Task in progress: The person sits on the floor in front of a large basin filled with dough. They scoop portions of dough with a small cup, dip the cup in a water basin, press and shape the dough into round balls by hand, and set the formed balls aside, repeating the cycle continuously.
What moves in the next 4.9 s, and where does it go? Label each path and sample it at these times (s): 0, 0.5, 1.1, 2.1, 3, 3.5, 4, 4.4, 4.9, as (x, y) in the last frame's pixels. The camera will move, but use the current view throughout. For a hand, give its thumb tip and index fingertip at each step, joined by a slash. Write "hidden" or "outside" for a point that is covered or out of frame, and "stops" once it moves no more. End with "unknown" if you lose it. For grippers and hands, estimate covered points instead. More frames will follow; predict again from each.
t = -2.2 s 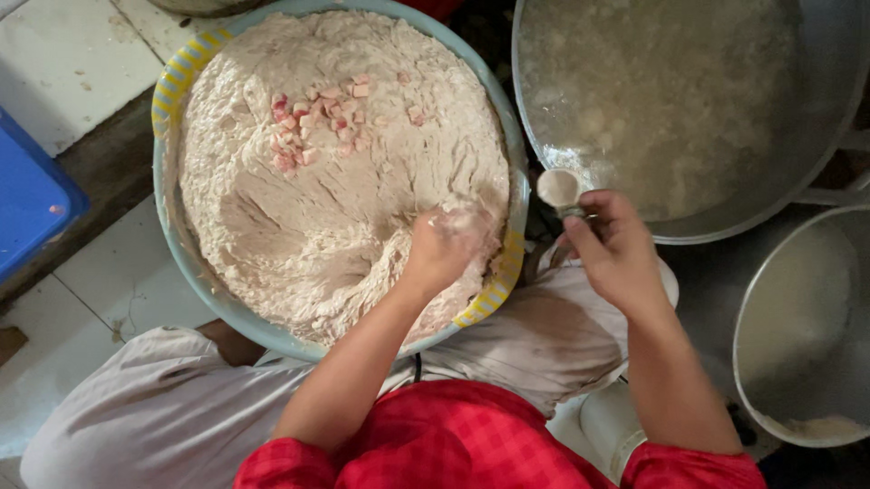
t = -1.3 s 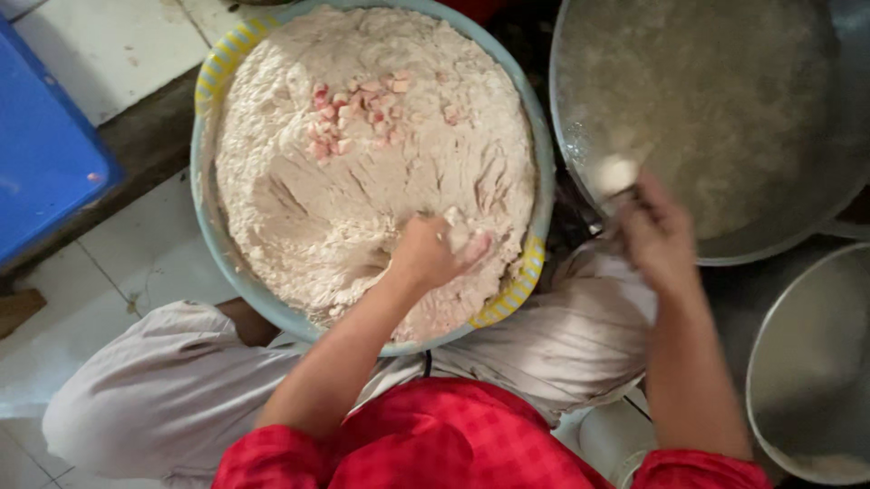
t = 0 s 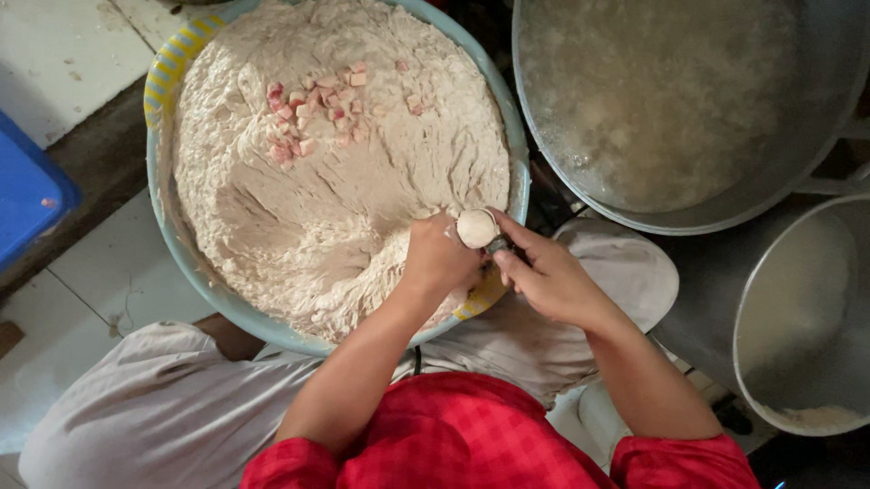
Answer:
small metal scoop with dark handle: (485, 235) (611, 143) (670, 140) (480, 230) (604, 94) (456, 226) (517, 166) (584, 70) (500, 175)
pale dough ball: (474, 228) (609, 130) hidden hidden hidden hidden hidden hidden hidden
pale dough ball: hidden hidden hidden hidden hidden (443, 224) (509, 152) (572, 58) hidden
left hand: (483, 242)/(472, 232) (429, 229)/(412, 228) (417, 210)/(400, 216) (462, 249)/(438, 219) (442, 211)/(420, 222) (458, 234)/(445, 219) (413, 224)/(394, 238) (405, 208)/(390, 214) (463, 205)/(449, 199)
right hand: (501, 257)/(492, 210) (614, 161)/(603, 149) (658, 155)/(681, 134) (495, 231)/(477, 229) (589, 119)/(601, 101) (479, 243)/(468, 211) (533, 171)/(512, 176) (586, 80)/(588, 52) (531, 184)/(524, 172)

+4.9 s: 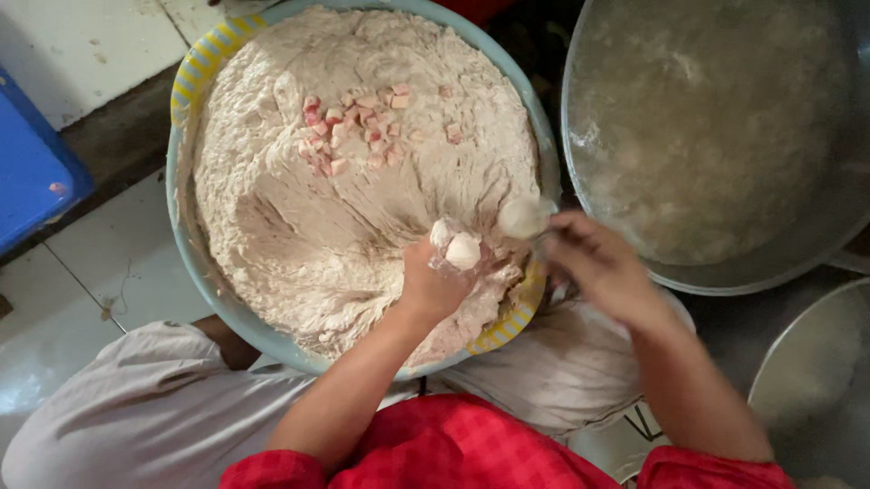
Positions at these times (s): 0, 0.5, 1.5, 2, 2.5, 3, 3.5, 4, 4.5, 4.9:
small metal scoop with dark handle: (527, 223) (491, 276) (637, 155) (486, 282) (598, 181) (662, 149) (523, 254) (492, 294) (643, 164) (667, 166)
pale dough ball: hidden hidden hidden (469, 270) (595, 163) hidden hidden hidden hidden hidden
pale dough ball: hidden hidden hidden hidden hidden hidden (452, 271) (476, 283) (633, 149) hidden
left hand: (486, 250)/(472, 242) (480, 274)/(462, 245) (449, 237)/(434, 244) (477, 278)/(469, 266) (440, 269)/(411, 273) (443, 240)/(430, 237) (480, 272)/(465, 266) (474, 290)/(462, 263) (402, 193)/(384, 189) (463, 247)/(450, 243)
right hand: (559, 238)/(552, 222) (505, 280)/(482, 258) (628, 186)/(642, 161) (505, 305)/(495, 254) (606, 203)/(596, 185) (655, 176)/(672, 157) (547, 275)/(546, 251) (513, 303)/(493, 268) (635, 177)/(654, 142) (652, 187)/(677, 159)

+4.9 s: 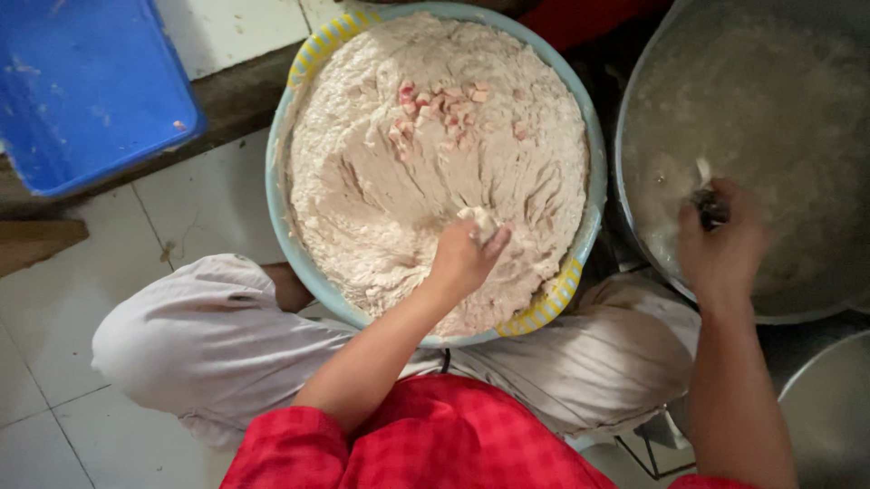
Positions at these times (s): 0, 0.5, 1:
small metal scoop with dark handle: (703, 190) (562, 252) (535, 269)
pale dough ball: hidden (510, 254) (527, 260)
left hand: (507, 233)/(494, 229) (536, 256)/(519, 248) (509, 262)/(505, 229)
right hand: (686, 207)/(712, 186) (577, 276)/(577, 249) (553, 283)/(542, 255)

